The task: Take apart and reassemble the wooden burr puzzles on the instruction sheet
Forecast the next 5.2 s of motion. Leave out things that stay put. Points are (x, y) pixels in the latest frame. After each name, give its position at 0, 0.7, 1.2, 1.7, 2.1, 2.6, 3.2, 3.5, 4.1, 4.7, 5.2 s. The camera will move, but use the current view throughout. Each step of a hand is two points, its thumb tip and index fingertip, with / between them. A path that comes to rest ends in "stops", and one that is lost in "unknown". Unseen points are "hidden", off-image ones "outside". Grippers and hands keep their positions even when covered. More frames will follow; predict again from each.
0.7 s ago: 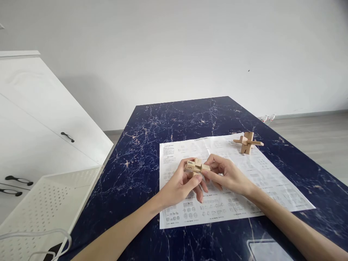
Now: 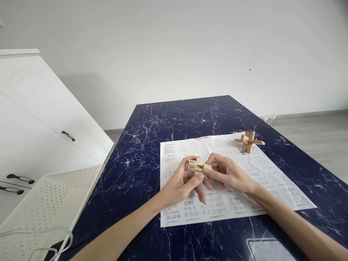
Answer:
chunky light wooden burr puzzle: (197, 167) (198, 176) (200, 180) (200, 174) (200, 176) (199, 176) (199, 177) (198, 179) (195, 169) (178, 156) (193, 164)
left hand: (203, 175)/(202, 163) (198, 167)/(199, 171) (201, 171)/(197, 174) (214, 193)/(203, 168) (213, 197)/(204, 167) (213, 194)/(203, 166) (195, 168)/(198, 173) (195, 170)/(198, 174) (208, 184)/(198, 161) (188, 157)/(181, 151) (206, 178)/(197, 155)
right hand: (205, 171)/(210, 172) (205, 175)/(209, 178) (207, 177)/(212, 182) (205, 171)/(212, 178) (206, 171)/(212, 179) (206, 169)/(209, 178) (203, 171)/(211, 180) (203, 174)/(212, 182) (208, 160)/(206, 176) (205, 163)/(209, 173) (201, 177)/(195, 167)

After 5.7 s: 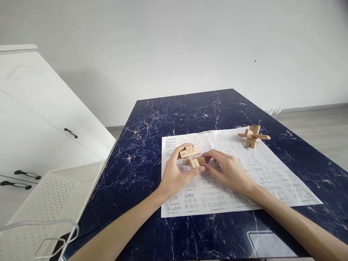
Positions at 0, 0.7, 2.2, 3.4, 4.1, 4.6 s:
chunky light wooden burr puzzle: (191, 155) (191, 155) (190, 155) (187, 153) (197, 161) (196, 160)
notched wooden block marked 2: (201, 160) (203, 156) (203, 161) (201, 160) (208, 167) (208, 165)
left hand: (204, 168)/(193, 145) (205, 167)/(193, 146) (202, 166)/(191, 146) (200, 163)/(189, 145) (208, 175)/(201, 151) (209, 176)/(199, 150)
right hand: (203, 163)/(201, 161) (205, 160)/(206, 156) (209, 151)/(213, 165) (208, 163)/(196, 149) (211, 170)/(202, 166) (210, 167)/(200, 166)

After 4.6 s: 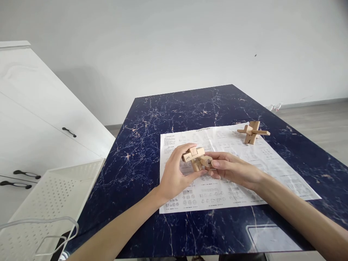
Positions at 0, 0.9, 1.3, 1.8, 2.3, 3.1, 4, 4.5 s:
chunky light wooden burr puzzle: (194, 157) (198, 161) (199, 163) (199, 166) (194, 162) (197, 165) (193, 170) (220, 149)
notched wooden block marked 2: (206, 162) (204, 164) (203, 167) (201, 170) (196, 161) (200, 162) (198, 169) (216, 149)
left hand: (208, 173)/(198, 147) (212, 178)/(202, 150) (214, 181)/(205, 152) (214, 187)/(207, 155) (212, 180)/(202, 150) (215, 186)/(209, 154) (213, 187)/(209, 153) (197, 160)/(190, 145)
right hand: (209, 164)/(198, 163) (207, 164)/(199, 170) (206, 168)/(204, 176) (205, 173)/(204, 180) (208, 158)/(204, 158) (207, 164)/(202, 166) (205, 160)/(214, 177) (228, 147)/(240, 161)

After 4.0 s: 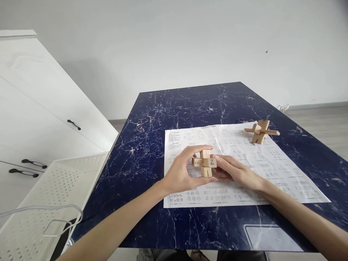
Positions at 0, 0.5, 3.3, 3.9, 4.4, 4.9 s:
chunky light wooden burr puzzle: (206, 163) (229, 144) (278, 151) stops
notched wooden block marked 2: (211, 162) (225, 144) (270, 151) stops
left hand: (219, 183)/(216, 149) (203, 156)/(196, 141) (213, 140)/(226, 151) (204, 128)/(219, 154) (212, 161)/(218, 145) (198, 157)/(199, 158)
right hand: (212, 156)/(219, 174) (236, 144)/(247, 159) (245, 191)/(252, 202) (246, 191)/(253, 202) (247, 191)/(254, 202) (248, 189)/(253, 200)

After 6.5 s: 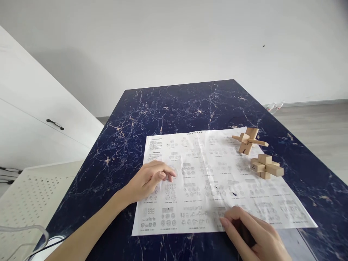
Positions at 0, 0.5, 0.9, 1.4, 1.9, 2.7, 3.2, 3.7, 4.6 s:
flat-slat wooden cross puzzle: (249, 141) (249, 141) (249, 141) (249, 141) (249, 141) (249, 141) (249, 141) (242, 141) (174, 182)
left hand: (166, 173)/(177, 178) (167, 173)/(177, 179) (170, 174)/(177, 180) (174, 178)/(177, 181) (175, 178)/(177, 181) (174, 179)/(176, 182) (173, 183)/(176, 183) (173, 184)/(176, 184) (180, 205)/(177, 161)

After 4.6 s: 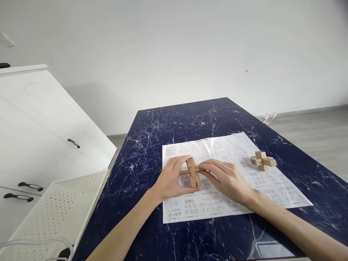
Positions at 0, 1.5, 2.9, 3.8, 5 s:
flat-slat wooden cross puzzle: (193, 173) (194, 170) (182, 155) (190, 165) (196, 174)
flat slotted wooden puzzle slat: hidden hidden (204, 148) (202, 166) hidden
left hand: (200, 192)/(194, 156) (199, 191)/(194, 158) (183, 167)/(181, 149) (196, 183)/(188, 154) (200, 203)/(198, 164)
right hand: (204, 169)/(198, 169) (199, 176)/(198, 174) (208, 158)/(208, 159) (201, 169)/(202, 166) (203, 166)/(204, 172)

